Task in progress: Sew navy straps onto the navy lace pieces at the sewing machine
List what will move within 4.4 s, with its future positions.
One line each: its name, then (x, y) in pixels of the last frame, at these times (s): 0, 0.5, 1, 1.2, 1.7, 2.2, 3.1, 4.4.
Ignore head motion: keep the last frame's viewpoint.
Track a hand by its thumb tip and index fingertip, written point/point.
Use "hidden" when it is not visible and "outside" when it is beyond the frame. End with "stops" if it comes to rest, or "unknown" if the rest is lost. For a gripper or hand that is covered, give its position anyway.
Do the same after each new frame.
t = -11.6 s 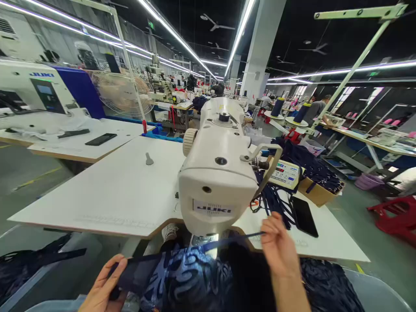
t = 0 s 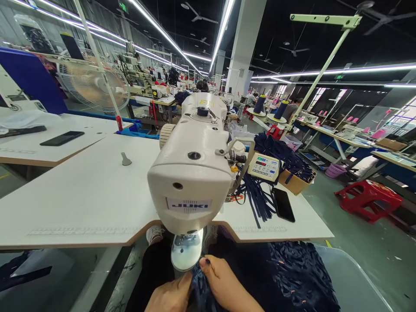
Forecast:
navy lace piece with strap: (200, 290) (200, 286) (184, 296) (183, 277) (195, 265) (195, 262) (192, 259) (195, 266)
right hand: (200, 257)/(203, 279) (201, 257)/(199, 270) (189, 289)/(179, 276) (193, 257)/(186, 253) (203, 230)/(203, 227) (204, 227)/(199, 223) (203, 230)/(200, 230) (205, 229)/(203, 230)

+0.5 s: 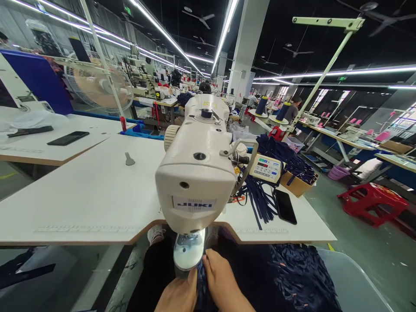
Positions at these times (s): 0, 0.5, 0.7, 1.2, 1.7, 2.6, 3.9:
navy lace piece with strap: (202, 286) (186, 296) (186, 277) (197, 265) (197, 261) (195, 259) (197, 266)
left hand: (190, 290)/(200, 271) (182, 284)/(181, 285) (173, 272)/(184, 252) (181, 265)/(200, 247) (177, 265)/(196, 243) (175, 264)/(193, 243) (180, 272)/(196, 247)
right hand: (203, 258)/(200, 271) (192, 288)/(182, 275) (195, 257)/(188, 253) (204, 230)/(205, 227) (206, 228)/(201, 223) (205, 230)/(202, 230) (207, 229)/(205, 230)

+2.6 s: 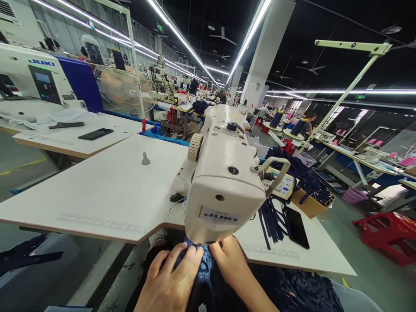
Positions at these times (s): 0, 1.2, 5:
left hand: (184, 273)/(203, 253) (190, 282)/(207, 258) (187, 284)/(199, 266)

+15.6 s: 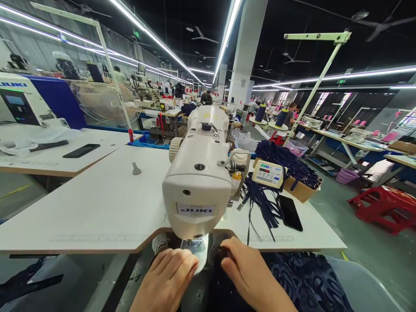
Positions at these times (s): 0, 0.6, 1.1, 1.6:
small orange-handled scissors: (222, 251) (221, 254) (218, 244) (237, 222)
left hand: (190, 269)/(198, 264) (187, 272)/(200, 262) (186, 260)/(191, 254) (184, 252)/(187, 247)
right hand: (225, 255)/(223, 250) (218, 260)/(221, 262) (221, 241)/(224, 244) (236, 223)/(237, 223)

